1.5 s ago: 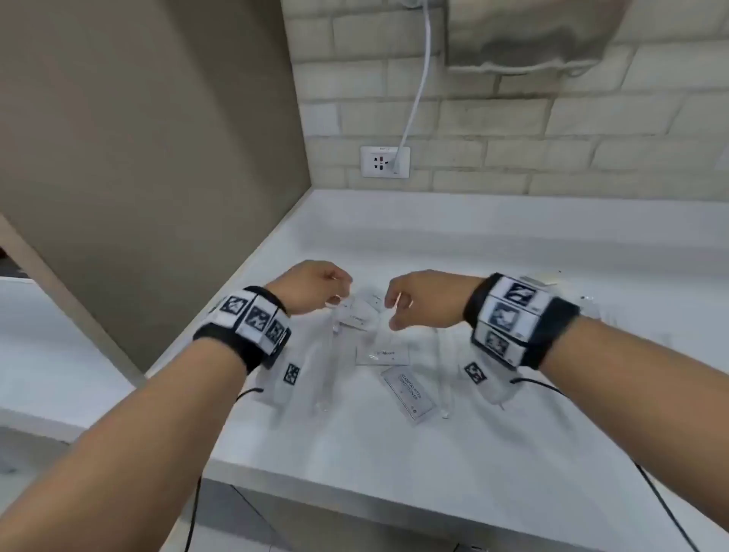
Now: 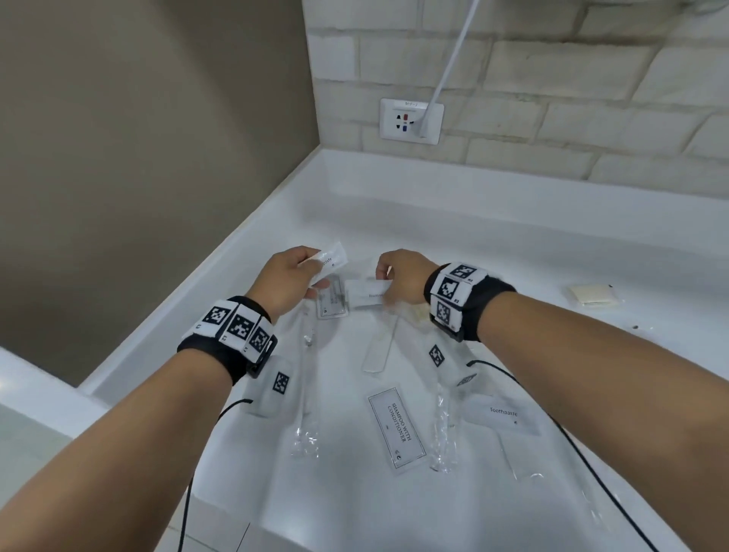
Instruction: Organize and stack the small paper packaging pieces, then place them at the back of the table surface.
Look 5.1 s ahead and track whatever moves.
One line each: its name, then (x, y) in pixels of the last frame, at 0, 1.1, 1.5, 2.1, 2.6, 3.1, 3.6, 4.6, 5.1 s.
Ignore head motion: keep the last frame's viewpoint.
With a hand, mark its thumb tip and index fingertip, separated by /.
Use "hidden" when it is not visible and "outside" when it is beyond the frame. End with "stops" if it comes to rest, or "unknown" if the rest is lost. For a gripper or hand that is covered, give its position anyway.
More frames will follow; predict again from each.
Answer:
small white paper packets: (328, 262) (454, 338) (492, 336) (601, 359) (594, 352) (586, 352) (649, 405) (591, 371) (692, 347)
small white paper packet: (368, 294) (462, 369) (505, 403) (702, 362) (684, 329) (664, 356) (656, 378) (589, 365) (685, 345)
left hand: (316, 260)/(328, 259) (448, 318)/(459, 318) (482, 316)/(490, 315) (585, 337)/(593, 336) (577, 332)/(591, 339) (580, 333)/(589, 339) (683, 337)/(681, 387) (604, 404)/(590, 340) (679, 371)/(677, 338)
right hand: (389, 295)/(381, 284) (505, 413)/(515, 386) (521, 412)/(530, 403) (685, 378)/(718, 390) (688, 366)/(706, 332) (666, 400)/(669, 363) (651, 427)/(648, 359) (610, 400)/(594, 358) (710, 379)/(696, 344)

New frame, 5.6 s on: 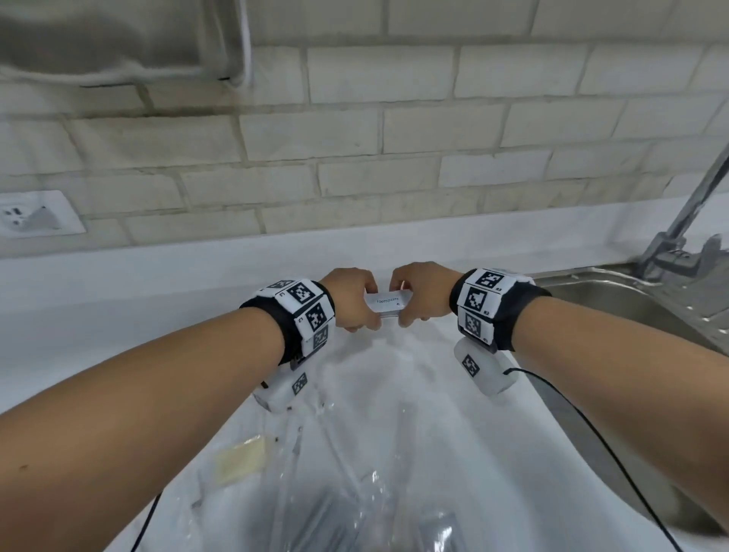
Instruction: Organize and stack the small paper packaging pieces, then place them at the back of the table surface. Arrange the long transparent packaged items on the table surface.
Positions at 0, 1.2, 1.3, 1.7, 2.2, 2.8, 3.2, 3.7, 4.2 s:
small white paper packets: (387, 302) (383, 277) (382, 278) (382, 273) stops
small white paper packet: (387, 302) (383, 275) (382, 275) (382, 271) (383, 267) (379, 266) hidden hidden hidden
bunch of clear-wrapped toothbrushes: (285, 478) (285, 478) (285, 478) (285, 478) (285, 478) (285, 478) (285, 478) (292, 510) (161, 413)
clear-wrapped toothbrushes: (338, 450) (338, 450) (338, 450) (338, 450) (338, 450) (338, 450) (338, 450) (319, 410) (277, 382)
left hand: (381, 325)/(377, 299) (374, 291)/(353, 283) (375, 290)/(353, 286) (374, 284)/(361, 280) (374, 279)/(361, 275) (348, 270)/(340, 259) (319, 370)/(289, 378) (306, 479)/(266, 497) (127, 395)/(129, 388)
right hand: (400, 323)/(391, 298) (399, 287)/(413, 279) (400, 284)/(411, 276) (399, 282)/(406, 277) (395, 277)/(405, 270) (398, 277)/(411, 254) (363, 396)/(385, 380) (329, 462)/(351, 460) (264, 456)/(283, 440)

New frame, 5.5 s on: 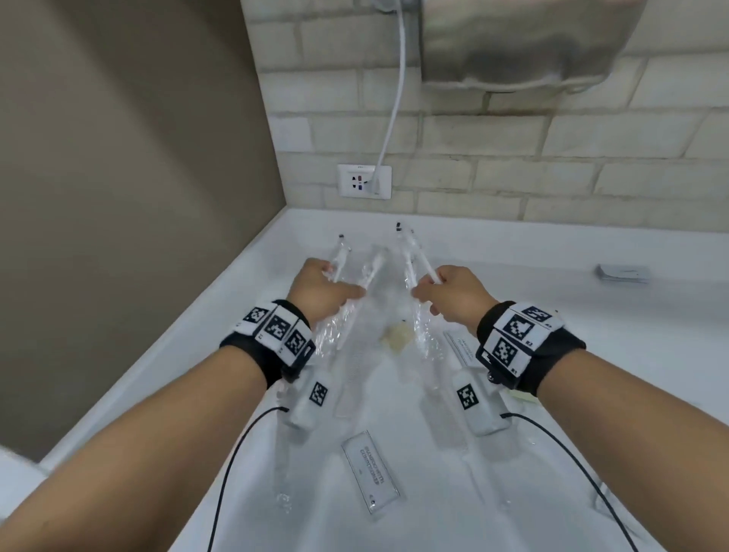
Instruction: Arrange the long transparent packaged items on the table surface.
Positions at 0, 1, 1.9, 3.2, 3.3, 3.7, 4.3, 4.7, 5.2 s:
bunch of clear-wrapped toothbrushes: (342, 302) (254, 292) (322, 266) (354, 278) (354, 279) (340, 265) (341, 260) (321, 277) (315, 276)
clear-wrapped toothbrushes: (421, 290) (309, 417) (364, 271) (392, 276) (396, 277) (397, 289) (398, 283) (388, 262) (388, 262)
left hand: (362, 289)/(337, 267) (267, 286)/(254, 272) (328, 264)/(318, 256) (357, 258)/(353, 256) (376, 268)/(367, 266) (369, 277)/(373, 274) (367, 266)/(369, 266) (304, 266)/(307, 262) (298, 274)/(302, 268)
right hand: (416, 290)/(421, 289) (283, 411)/(302, 397) (359, 271)/(358, 265) (394, 266)/(396, 269) (393, 271)/(393, 274) (392, 278)/(401, 279) (394, 272)/(403, 278) (328, 282)/(333, 261) (315, 290)/(331, 270)

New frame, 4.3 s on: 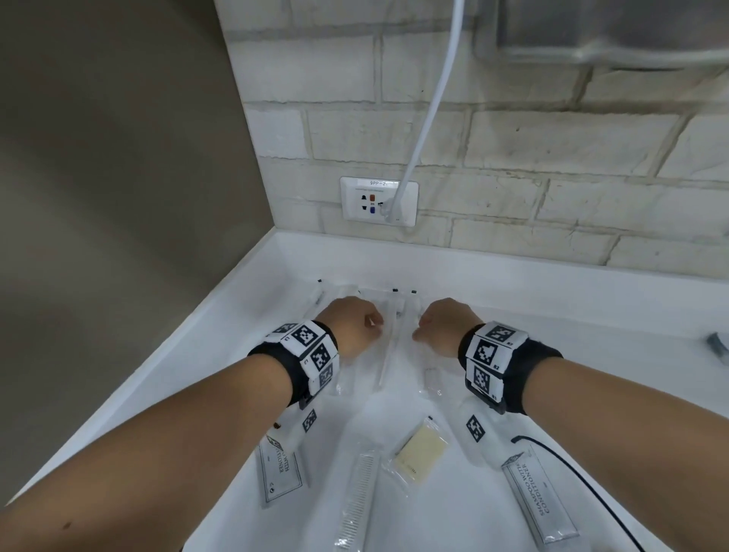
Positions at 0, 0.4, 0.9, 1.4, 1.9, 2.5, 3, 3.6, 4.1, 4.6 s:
bunch of clear-wrapped toothbrushes: (342, 313) (315, 333) (308, 328) (305, 324) (304, 322) (324, 319) (330, 315) (334, 312) stops
clear-wrapped toothbrushes: (419, 336) (406, 306) (406, 306) (406, 306) (406, 306) (403, 317) (407, 315) (407, 331) (397, 336) (398, 333)
left hand: (378, 325)/(381, 321) (289, 321)/(296, 310) (282, 327)/(291, 315) (275, 322)/(285, 309) (277, 323)/(287, 301) (349, 378)/(351, 338) (333, 355)/(338, 331) (359, 342)/(367, 315) (361, 363)/(358, 353) (364, 356)/(366, 339)
right hand: (417, 332)/(429, 342) (322, 353)/(331, 314) (304, 357)/(329, 321) (302, 353)/(321, 310) (298, 350)/(321, 306) (371, 389)/(379, 334) (349, 376)/(363, 323) (404, 358)/(402, 310) (385, 374)/(394, 320) (386, 367)/(397, 316)

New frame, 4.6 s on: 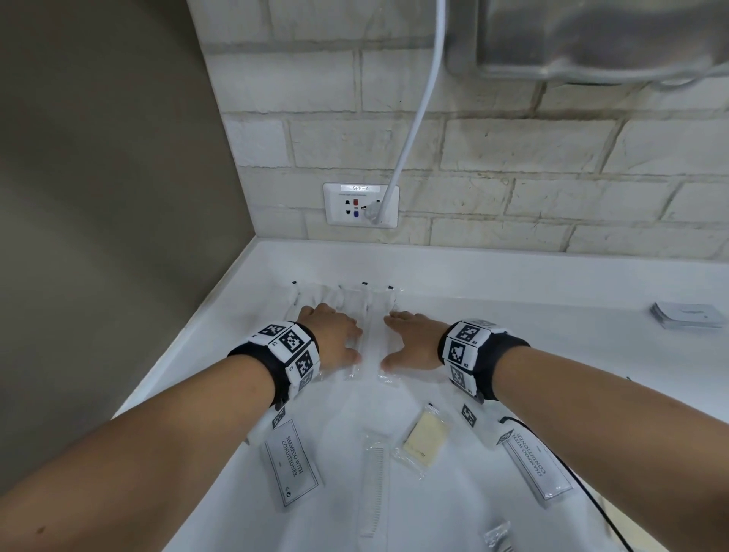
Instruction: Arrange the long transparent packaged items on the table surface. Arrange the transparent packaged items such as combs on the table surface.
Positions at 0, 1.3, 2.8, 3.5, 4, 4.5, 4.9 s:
bunch of clear-wrapped toothbrushes: (325, 313) (307, 326) stops
clear-wrapped toothbrushes: (388, 330) (373, 317) stops
bunch of clear-wrapped white combs: (372, 484) (376, 488) outside outside outside outside outside
left hand: (361, 354)/(359, 339) outside/(299, 501) outside/(562, 495) outside outside outside outside
right hand: (383, 362)/(387, 313) (383, 525)/(398, 531) outside outside outside outside outside

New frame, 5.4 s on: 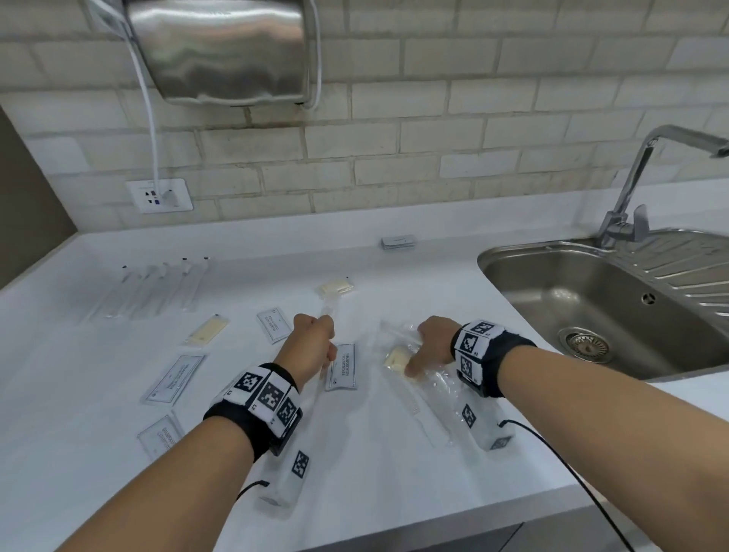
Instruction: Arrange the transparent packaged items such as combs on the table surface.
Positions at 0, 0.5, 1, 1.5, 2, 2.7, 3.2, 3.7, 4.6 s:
bunch of clear-wrapped white combs: (323, 341) (307, 348) (291, 338) (206, 308) (222, 273) (237, 281) (232, 281) (235, 283) (227, 277)
clear-wrapped white combs: (412, 370) (398, 366) (389, 361) (280, 282) (262, 260) (269, 273) (281, 270) (297, 261) (294, 257)
wrapped yellow soap bar: (399, 360) (403, 337) (403, 337) hidden hidden hidden hidden hidden hidden
left hand: (328, 328)/(326, 329) (312, 328)/(305, 330) (301, 318)/(288, 312) (197, 290)/(207, 286) (221, 255)/(214, 249) (233, 263)/(221, 264) (219, 276)/(218, 269) (229, 270)/(219, 266) (225, 292)/(232, 287)
right hand: (407, 377)/(425, 358) (399, 399)/(421, 376) (390, 399)/(405, 378) (281, 289)/(293, 284) (263, 262)/(269, 261) (263, 269)/(280, 265) (285, 262)/(287, 261) (298, 256)/(303, 253) (241, 293)/(234, 277)

